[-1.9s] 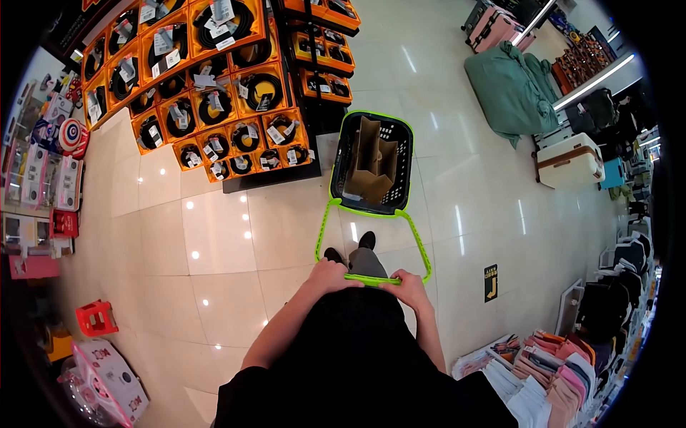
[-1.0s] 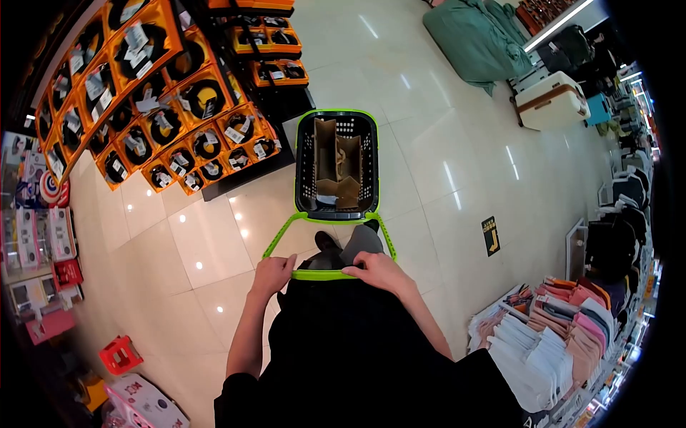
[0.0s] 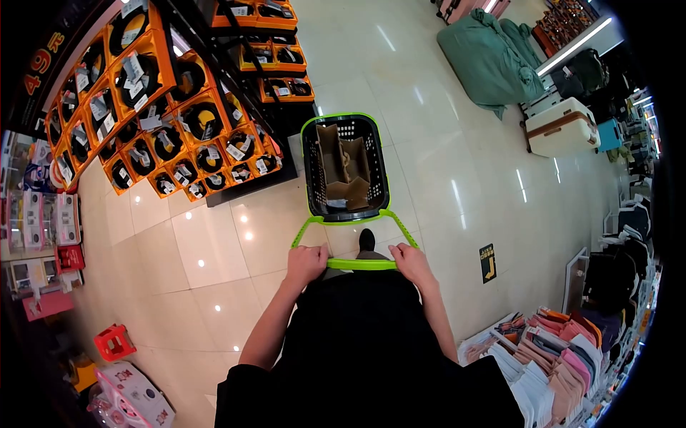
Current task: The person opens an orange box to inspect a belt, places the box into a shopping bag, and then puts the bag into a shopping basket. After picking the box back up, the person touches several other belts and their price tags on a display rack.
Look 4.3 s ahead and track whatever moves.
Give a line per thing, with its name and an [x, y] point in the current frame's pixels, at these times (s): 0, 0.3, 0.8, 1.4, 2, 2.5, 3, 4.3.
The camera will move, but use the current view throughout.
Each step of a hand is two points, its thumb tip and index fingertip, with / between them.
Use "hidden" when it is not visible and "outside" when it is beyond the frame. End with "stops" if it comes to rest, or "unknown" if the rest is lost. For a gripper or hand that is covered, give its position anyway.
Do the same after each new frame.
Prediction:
black shopping basket with green handle: [345, 168] [340, 172] [326, 177] [321, 173] [311, 179] [313, 181] [309, 173] [321, 152]
left hand: [325, 246]/[318, 259] [327, 222]/[318, 236] [333, 244]/[323, 257] [324, 278]/[311, 272] [327, 283]/[314, 268] [331, 292]/[318, 279] [320, 275]/[307, 258] [326, 263]/[312, 247]
right hand: [391, 247]/[397, 256] [392, 238]/[395, 249] [402, 250]/[400, 260] [375, 266]/[375, 273] [341, 268]/[350, 276] [365, 269]/[368, 280] [347, 259]/[354, 272] [346, 263]/[365, 267]

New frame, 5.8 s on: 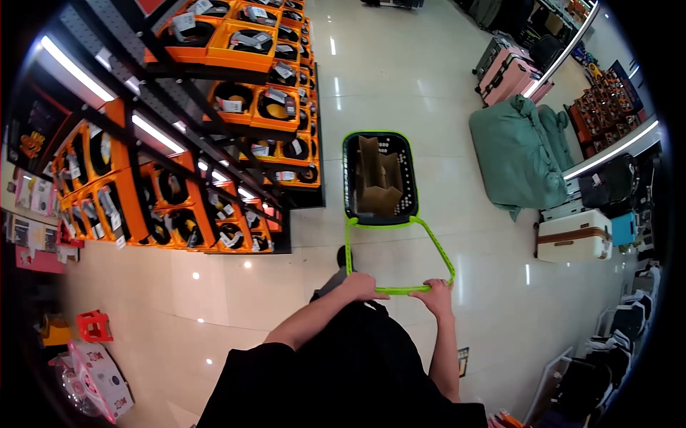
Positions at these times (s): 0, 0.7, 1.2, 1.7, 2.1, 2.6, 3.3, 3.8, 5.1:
black shopping basket with green handle: [381, 179] [377, 102] [396, 73] [370, 51] [352, 34] [348, 19] [341, 12] [337, 22] [332, 22]
left hand: [388, 301]/[365, 294] [378, 203]/[371, 201] [400, 159]/[397, 160] [381, 116]/[380, 117] [362, 75]/[357, 64] [360, 135]/[355, 140] [346, 100]/[346, 108] [305, 59]/[299, 64] [219, 7]/[203, 0]
right hand: [411, 296]/[426, 286] [406, 202]/[419, 199] [427, 154]/[433, 154] [405, 122]/[408, 123] [386, 76]/[390, 78] [382, 46]/[385, 47] [344, 32]/[349, 36] [335, 36]/[339, 40] outside

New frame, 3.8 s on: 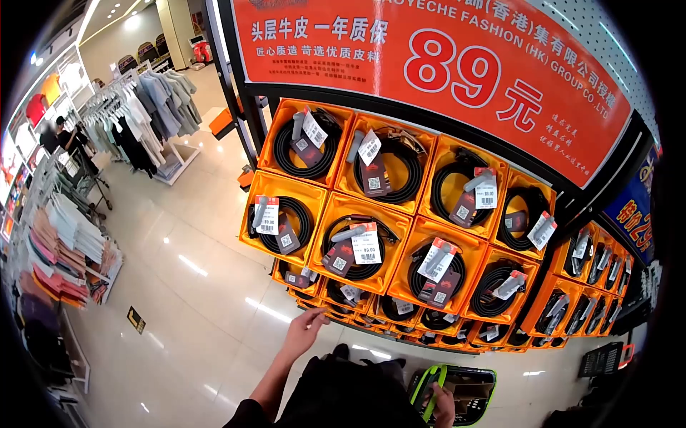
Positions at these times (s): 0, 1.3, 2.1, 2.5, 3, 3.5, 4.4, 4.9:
left hand: [322, 316]/[326, 309] [377, 181]/[371, 143] [371, 267]/[380, 244] [425, 281]/[434, 256] [427, 273]/[443, 249] [431, 281]/[449, 247] [315, 325]/[318, 316] [285, 373]/[286, 369]
right hand: [435, 385]/[430, 388] [498, 267]/[501, 253] [449, 299]/[459, 285] [431, 302]/[457, 280] [440, 297]/[458, 278] [445, 296]/[460, 278] [417, 377]/[409, 384] [432, 390]/[425, 401]

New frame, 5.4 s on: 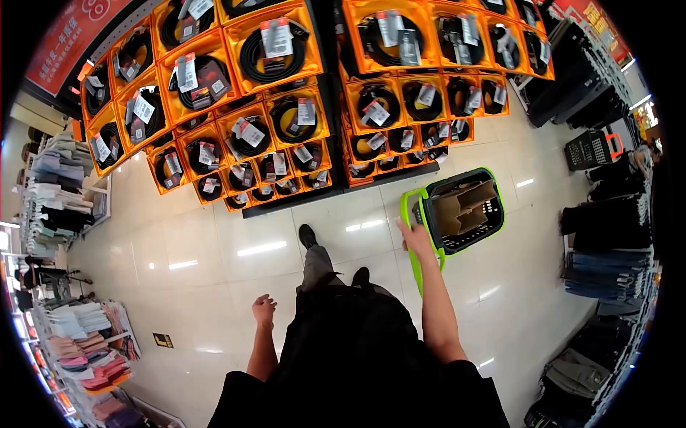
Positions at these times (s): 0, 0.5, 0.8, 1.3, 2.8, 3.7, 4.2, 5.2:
black shopping basket with green handle: [464, 212] [479, 217] [481, 247] [487, 256] [478, 251] stops
left hand: [266, 300]/[269, 295] [260, 295]/[263, 290] [271, 285]/[274, 282] [281, 298]/[282, 298] [327, 171]/[330, 167] [396, 29]/[391, 3] [383, 22]/[383, 7] [379, 24]/[382, 9]
right hand: [397, 221]/[406, 239] [441, 308]/[447, 318] [418, 307]/[420, 319] [435, 330]/[437, 338] [467, 302]/[460, 301] [424, 58]/[431, 48] [402, 54]/[422, 39] [461, 31]/[476, 24]

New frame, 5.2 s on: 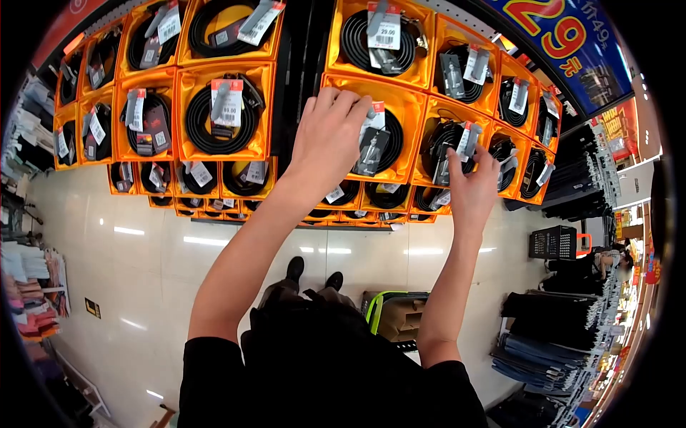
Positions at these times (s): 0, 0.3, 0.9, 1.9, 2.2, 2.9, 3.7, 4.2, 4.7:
dark belt hang tag: hidden hidden hidden hidden hidden [597, 212] [597, 212] [597, 212] [582, 208]
left hand: [353, 120]/[365, 101] [360, 120]/[373, 98] [479, 158]/[489, 127] [511, 164]/[507, 154] [515, 169]/[507, 160] [519, 167]/[522, 149] [510, 172]/[517, 145] [511, 176]/[515, 154] [511, 175]/[514, 155]
right hand: [455, 152]/[479, 146] [460, 154]/[474, 152] [481, 210]/[481, 211] [508, 228]/[511, 222] [498, 247]/[498, 242] [545, 179]/[560, 179] [548, 169]/[554, 171] [540, 175]/[553, 169] [536, 180]/[536, 187]

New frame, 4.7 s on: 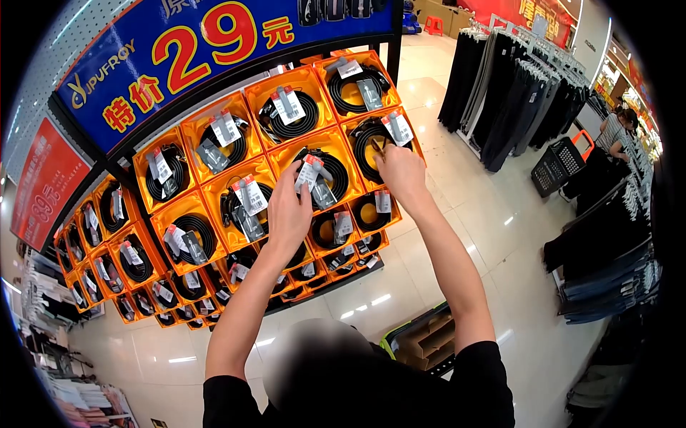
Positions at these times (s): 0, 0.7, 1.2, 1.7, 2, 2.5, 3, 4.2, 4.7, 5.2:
dark belt hang tag: [377, 149] [379, 156] [377, 158] [365, 158] [367, 157] [361, 160] [352, 169] [359, 155] [356, 159] [362, 158]
left hand: [305, 186]/[297, 165] [300, 223]/[292, 201] [264, 320]/[258, 308] [271, 312]/[267, 301] [307, 290]/[310, 283] [370, 183]/[366, 164] [380, 141]/[363, 136] [370, 143]/[357, 137] [368, 150]/[356, 138] [360, 146]/[357, 135]
right hand: [380, 154]/[391, 159] [396, 151]/[396, 150] [395, 177]/[407, 170] [386, 172]/[392, 176] [402, 167]/[397, 170] [398, 165]/[394, 165] [385, 168]/[386, 168] [364, 167]/[360, 168] [369, 169]/[362, 167] [378, 166]/[366, 170]

